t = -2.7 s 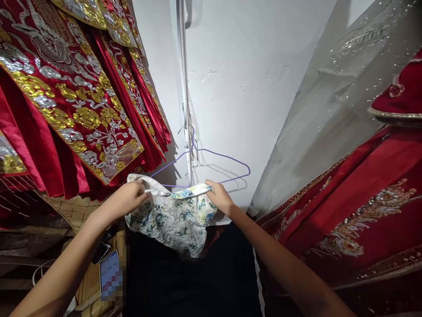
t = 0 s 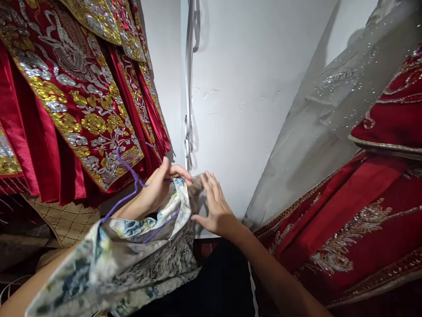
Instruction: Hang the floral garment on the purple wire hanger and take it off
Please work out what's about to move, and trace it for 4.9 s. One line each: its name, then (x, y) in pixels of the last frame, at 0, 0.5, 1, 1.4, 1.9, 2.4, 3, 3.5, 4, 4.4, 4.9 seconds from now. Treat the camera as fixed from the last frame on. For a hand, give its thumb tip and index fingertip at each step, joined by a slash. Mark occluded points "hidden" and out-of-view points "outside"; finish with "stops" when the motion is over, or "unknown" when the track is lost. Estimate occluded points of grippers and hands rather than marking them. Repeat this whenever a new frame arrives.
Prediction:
floral garment: (129, 262) (155, 219) (180, 205) (175, 210) (179, 209) (184, 209) (180, 210) (183, 212) (194, 230) (194, 236) (177, 228)
purple wire hanger: (140, 204) (162, 173) (183, 166) (182, 170) stops
right hand: (195, 214)/(198, 179) (205, 179)/(203, 165) (219, 179)/(221, 170) (194, 213)/(193, 218) (185, 226)/(185, 237) (187, 185)/(184, 191) (185, 182)/(182, 189) (179, 232)/(179, 243) (206, 207)/(189, 211) (205, 207)/(204, 202) (203, 200)/(200, 201)

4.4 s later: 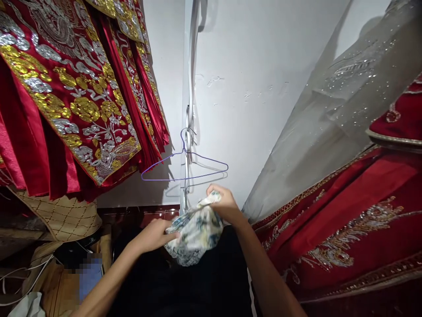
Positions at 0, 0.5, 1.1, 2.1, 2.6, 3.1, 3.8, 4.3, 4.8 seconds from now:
floral garment: (194, 232) (177, 224) (178, 220) (194, 211) (195, 205) (188, 208) (138, 259) (187, 200) (176, 205)
purple wire hanger: (185, 165) (185, 165) (185, 165) (195, 164) (192, 161) (190, 160) (156, 207) (201, 158) (190, 163)
left hand: (178, 231)/(171, 234) (145, 211)/(141, 214) (148, 189)/(143, 194) (158, 174)/(161, 175) (157, 164)/(159, 162) (157, 163)/(157, 163) (182, 163)/(192, 175) (157, 197)/(163, 198) (167, 216)/(167, 214)
right hand: (206, 203)/(206, 198) (204, 196)/(201, 196) (206, 199)/(205, 200) (228, 183)/(234, 163) unknown

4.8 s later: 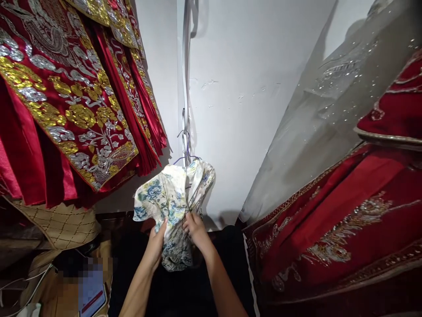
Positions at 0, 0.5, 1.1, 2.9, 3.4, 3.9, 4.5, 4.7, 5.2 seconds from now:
floral garment: (175, 207) (176, 207) (182, 205) (202, 233) (184, 222) (179, 245) (182, 227) (175, 231) (186, 222)
left hand: (166, 218)/(167, 216) (164, 224)/(152, 217) (186, 224)/(185, 229) (202, 214)/(205, 219) (204, 227)/(210, 234) (182, 215)/(185, 200) (170, 238)/(171, 232) (149, 238)/(150, 238) (154, 202)/(151, 204)
right hand: (189, 209)/(187, 219) (185, 221)/(186, 231) (192, 167)/(189, 174) (210, 206)/(202, 211) (195, 202)/(185, 207) unknown

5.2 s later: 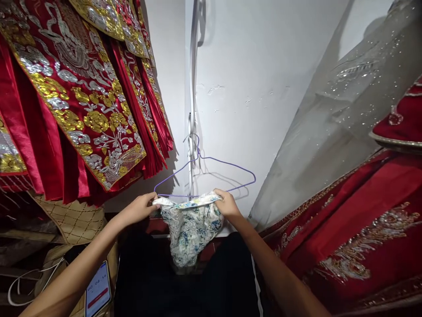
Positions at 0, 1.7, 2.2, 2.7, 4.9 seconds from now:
floral garment: (190, 225) (199, 210) (201, 207) (168, 251) (178, 216)
purple wire hanger: (200, 176) (192, 168) (203, 157) (156, 208) (186, 176)
left hand: (159, 204)/(156, 205) (159, 175)/(160, 176) (172, 167)/(174, 148) (171, 178)/(175, 181) (180, 226)/(176, 217)

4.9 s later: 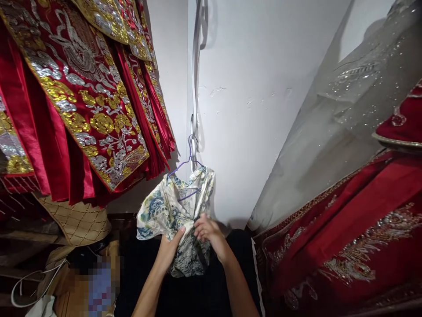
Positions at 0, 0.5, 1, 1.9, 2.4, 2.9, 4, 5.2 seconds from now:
floral garment: (181, 217) (180, 215) (183, 217) (186, 210) (185, 210) (190, 211) (185, 210) (191, 224)
left hand: (183, 226)/(178, 218) (175, 225)/(175, 218) (179, 230)/(178, 220) (188, 239)/(186, 230) (192, 237)/(191, 244) (189, 187)/(190, 179) (136, 209)/(139, 206) (161, 215)/(158, 223)
right hand: (203, 217)/(200, 226) (196, 222)/(193, 232) (196, 233)/(197, 236) (193, 238)/(192, 247) (200, 185)/(197, 190) (198, 188)/(195, 195) (185, 230)/(185, 241) (199, 181)/(200, 179)

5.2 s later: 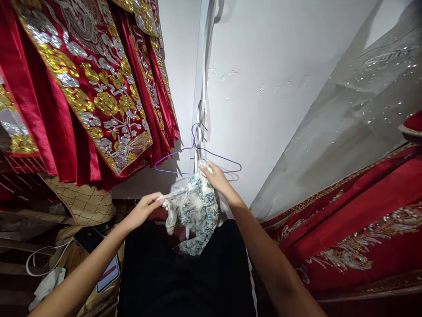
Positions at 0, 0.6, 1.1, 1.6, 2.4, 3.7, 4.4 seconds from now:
floral garment: (194, 213) (188, 216) (185, 213) (201, 208) (200, 202) (189, 201) (184, 201)
purple wire hanger: (196, 159) (196, 159) (202, 169) (204, 162) (197, 158) (204, 157) (197, 163)
left hand: (165, 203)/(162, 210) (153, 194)/(158, 190) (158, 177)/(161, 177) (170, 170)/(176, 165) (169, 167)/(169, 168) (168, 187)/(177, 185) (183, 216)/(176, 204)
right hand: (204, 171)/(204, 170) (213, 186)/(214, 190) (207, 195)/(211, 197) (247, 180)/(253, 159) unknown

